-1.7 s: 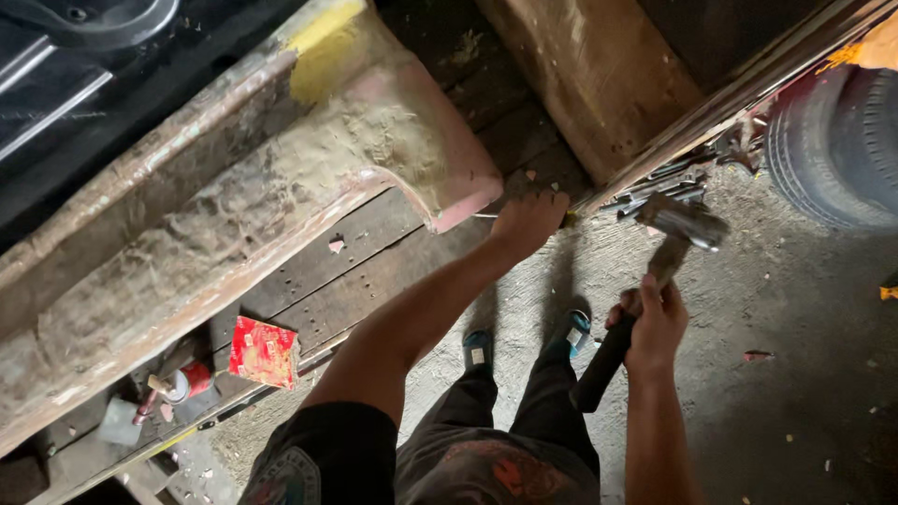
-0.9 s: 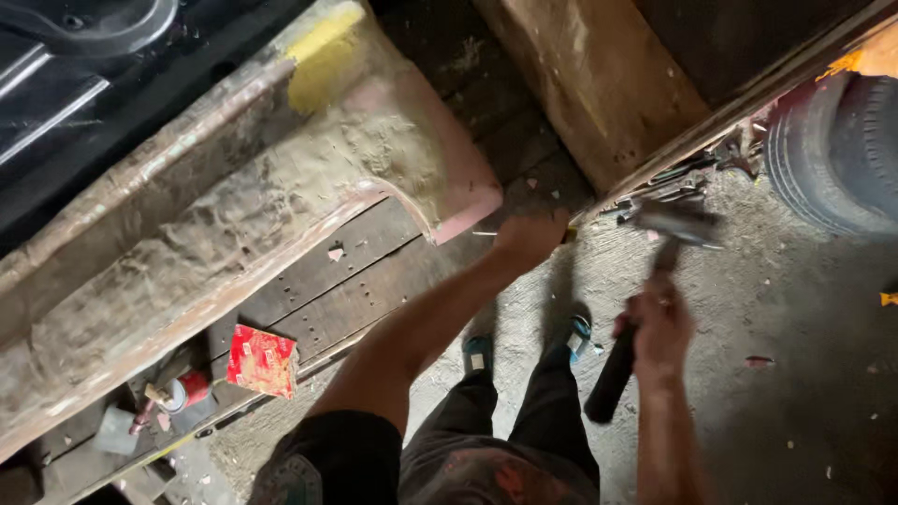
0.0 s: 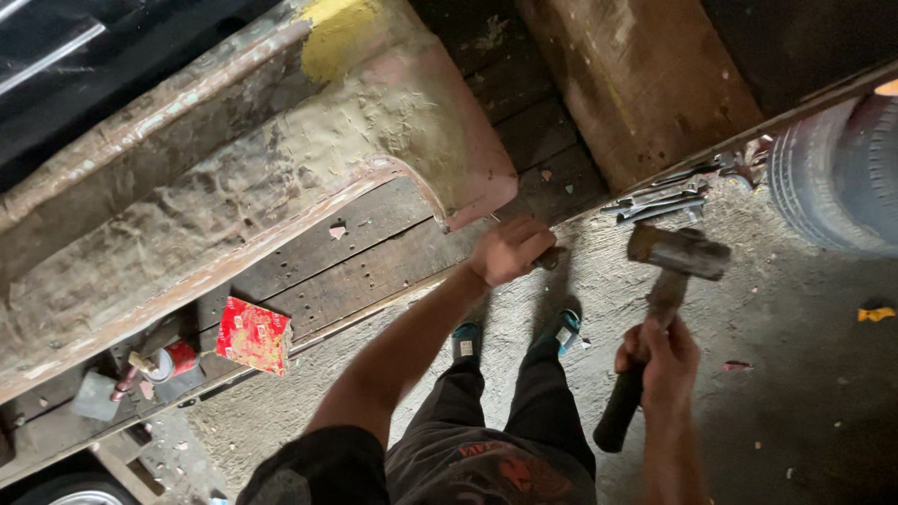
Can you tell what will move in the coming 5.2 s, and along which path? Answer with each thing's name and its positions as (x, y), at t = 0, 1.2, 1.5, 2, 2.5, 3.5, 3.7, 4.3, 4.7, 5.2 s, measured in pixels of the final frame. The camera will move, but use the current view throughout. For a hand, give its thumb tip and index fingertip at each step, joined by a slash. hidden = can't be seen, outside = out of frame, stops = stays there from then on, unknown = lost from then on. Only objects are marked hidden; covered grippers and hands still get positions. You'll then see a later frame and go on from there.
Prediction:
metal-headed hammer with black grip: (662, 304) (665, 261) (671, 251) (670, 253) (671, 290) (655, 269) (651, 269) (650, 257) (627, 241) (614, 225)
screwdriver with yellow and black handle: (529, 243) (528, 250) (524, 253) (524, 249) (507, 261) (447, 332) (428, 335) (397, 300) (383, 271) (384, 244)
left hand: (548, 249)/(551, 236) (565, 258)/(557, 250) (555, 262)/(549, 252) (558, 251)/(551, 244) (525, 244)/(522, 242) (467, 321)/(444, 314) (432, 323)/(405, 313) (391, 306)/(378, 299) (386, 271)/(366, 261) (396, 243)/(386, 230)
right hand: (648, 318)/(647, 322) (661, 282)/(663, 290) (669, 271)/(670, 279) (672, 277)/(667, 278) (660, 296)/(655, 293) (658, 293)/(660, 296) (654, 290)/(657, 294) (650, 282)/(651, 290) (629, 264)/(626, 269) (615, 248)/(626, 262)

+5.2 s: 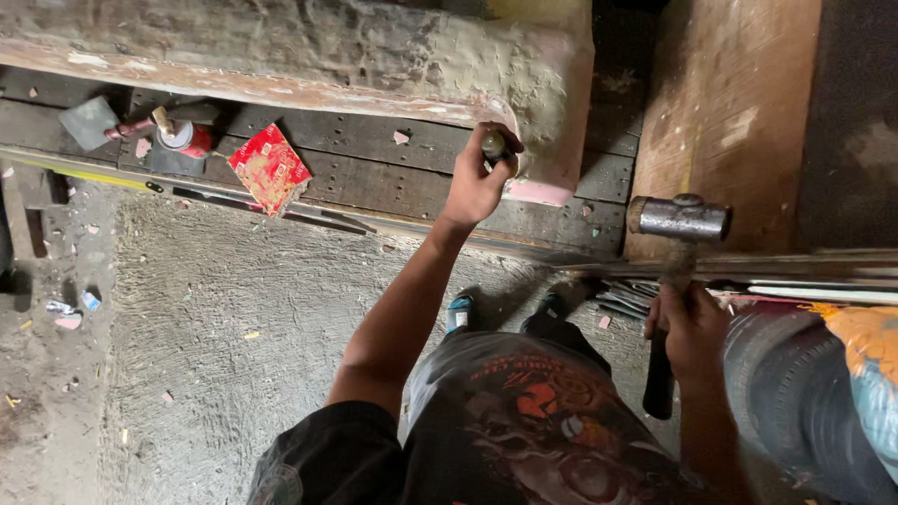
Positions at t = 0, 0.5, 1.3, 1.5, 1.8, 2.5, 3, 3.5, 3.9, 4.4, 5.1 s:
metal-headed hammer with black grip: (676, 268) (668, 257) (640, 253) (632, 262) (614, 270) (557, 276) (574, 286) (568, 294) (593, 302) (562, 273) (543, 276)
screwdriver with yellow and black handle: (498, 151) (526, 153) (542, 143) (527, 137) (539, 115) (556, 91) (562, 89) (556, 91) stops
left hand: (509, 158)/(510, 141) (533, 165)/(539, 146) (564, 150)/(579, 116) (540, 144)/(553, 113) (554, 141)/(575, 106) (583, 141)/(608, 112) (578, 139)/(599, 112) (579, 141)/(603, 113) (578, 137)/(602, 112) (573, 138)/(597, 109) (574, 148)/(598, 120)
right hand: (664, 286)/(662, 303) (659, 276)/(654, 286) (630, 264)/(623, 272) (627, 266)/(618, 276) (613, 273)/(595, 276) (549, 275)/(547, 269) (567, 290)/(556, 288) (546, 291)/(552, 294) (566, 306)/(571, 294) (545, 262)/(552, 264) (532, 277)/(541, 275)

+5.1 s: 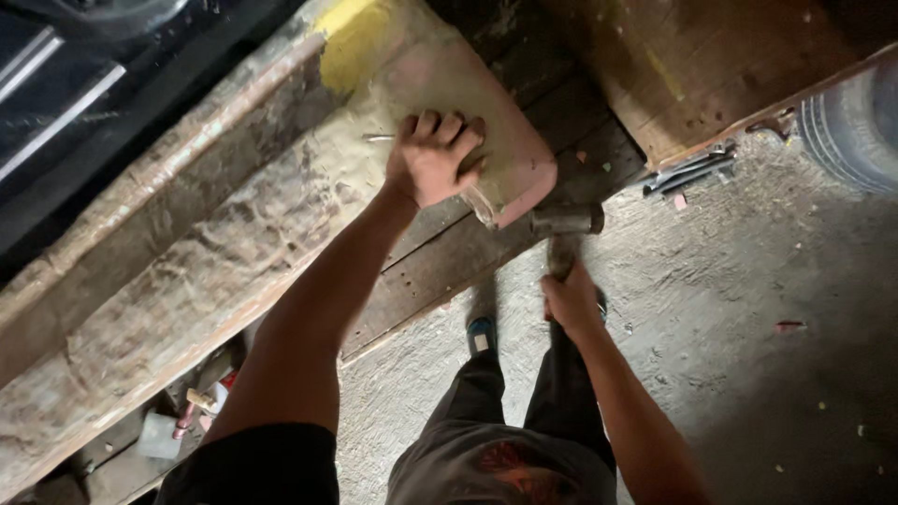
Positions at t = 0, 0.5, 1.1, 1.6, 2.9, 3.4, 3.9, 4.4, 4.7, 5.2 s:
metal-headed hammer with black grip: (563, 262) (611, 260) (581, 257) (563, 252) (586, 256) (568, 248) (561, 252) (584, 253) (599, 250) (553, 275)
screwdriver with yellow and black handle: (421, 140) (421, 145) (420, 136) (417, 137) (422, 137) (445, 129) (438, 124) (440, 134) (441, 135) (441, 141)
left hand: (481, 161)/(476, 125) (481, 162)/(475, 124) (478, 159)/(470, 125) (476, 163)/(469, 126) (474, 143)/(469, 118) (490, 153)/(495, 114) (487, 150)/(489, 107) (482, 153)/(487, 114) (483, 154)/(490, 116) (489, 159)/(494, 118)
right hand: (554, 272)/(561, 262) (579, 261)/(589, 261) (560, 272)/(567, 255) (565, 265)/(576, 256) (562, 269)/(572, 262) (546, 263)/(554, 266) (537, 267)/(544, 265) (556, 261)/(563, 256) (570, 254)/(578, 252) (539, 290)/(559, 264)

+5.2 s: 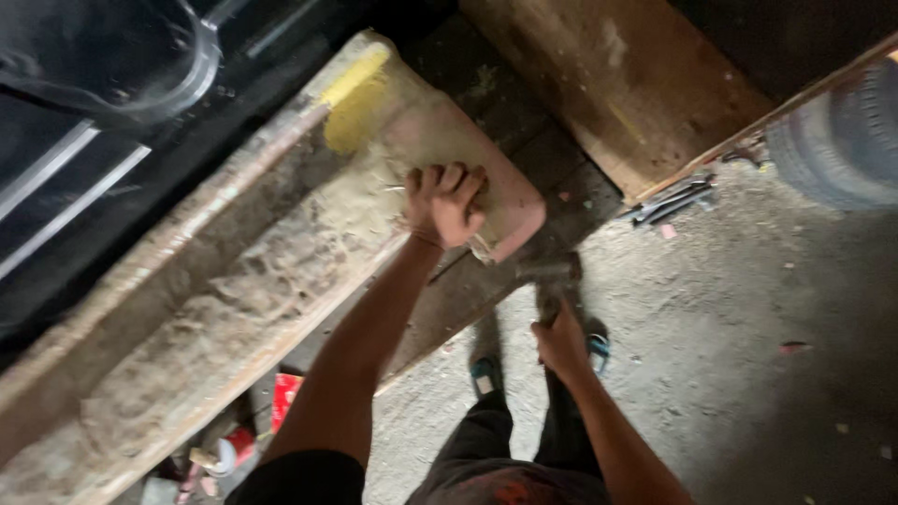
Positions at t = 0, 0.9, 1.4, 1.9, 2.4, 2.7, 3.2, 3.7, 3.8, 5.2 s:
metal-headed hammer with black grip: (550, 304) (541, 306) (571, 317) (568, 318) (536, 313) (575, 312) (561, 311) (518, 303) (529, 310) (685, 248)
screwdriver with yellow and black handle: (435, 188) (434, 177) (437, 184) (440, 190) (447, 193) (442, 185) (444, 181) (438, 181) (443, 182) (519, 289)
left hand: (480, 201)/(481, 165) (477, 195)/(480, 162) (478, 198)/(481, 163) (481, 196)/(485, 165) (488, 198)/(490, 169) (484, 197)/(487, 167) (481, 198)/(487, 164) (483, 197)/(486, 166) (484, 198)/(485, 167) (524, 284)/(533, 275)
right hand: (538, 320)/(554, 293) (519, 320)/(530, 319) (541, 308)/(550, 308) (543, 308)/(547, 310) (518, 326)/(525, 321) (570, 296)/(572, 300) (544, 298)/(552, 299) (516, 316)/(524, 317) (520, 320)/(525, 322) (666, 267)/(676, 260)

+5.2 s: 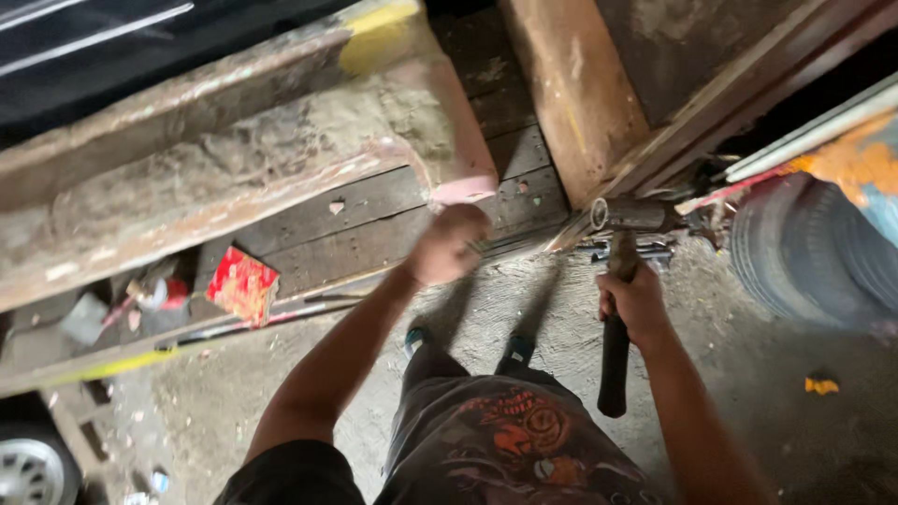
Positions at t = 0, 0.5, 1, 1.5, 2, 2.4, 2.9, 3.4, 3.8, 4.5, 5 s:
metal-headed hammer with black grip: (620, 267) (643, 266) (647, 262) (627, 260) (625, 264) (622, 289) (592, 295) (641, 322) (592, 299) (622, 306) (636, 312)
screwdriver with yellow and black handle: (466, 245) (516, 244) (515, 241) (519, 224) (519, 232) (520, 228) (524, 234) (531, 229) (527, 231) (522, 230) (527, 236)
left hand: (473, 244)/(482, 236) (534, 262)/(540, 254) (541, 260)/(543, 257) (543, 239)/(548, 227) (541, 237)/(541, 227) (537, 234)/(548, 223) (546, 236)/(551, 230) (555, 230)/(554, 229) (556, 232)/(555, 224) (542, 243)/(548, 229) (545, 248)/(550, 231)
right hand: (599, 278)/(610, 274) (619, 280)/(630, 273) (624, 280)/(635, 271) (615, 276)/(612, 254) (611, 291)/(616, 252) (603, 300)/(610, 295) (578, 305)/(582, 300) (594, 312)/(600, 316) (573, 302)/(582, 297) (599, 307)/(608, 303) (612, 313)/(627, 305)

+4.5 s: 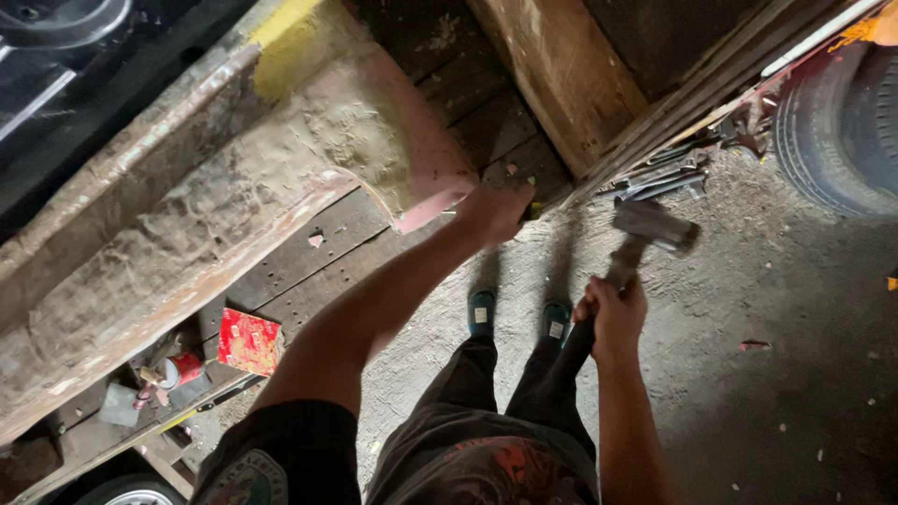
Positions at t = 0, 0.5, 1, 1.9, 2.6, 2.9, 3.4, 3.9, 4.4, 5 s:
metal-headed hammer with black grip: (619, 274) (635, 277) (573, 277) (691, 287) (618, 268) (628, 270) (616, 270) (640, 261) (605, 284) (613, 273)
right hand: (593, 281)/(603, 272) (608, 284)/(624, 270) (550, 286)/(563, 268) (646, 305)/(689, 264) (603, 280)/(614, 256) (599, 277)/(618, 256) (597, 286)/(627, 250) (603, 278)/(608, 266) (581, 290)/(595, 272) (587, 281)/(598, 267)

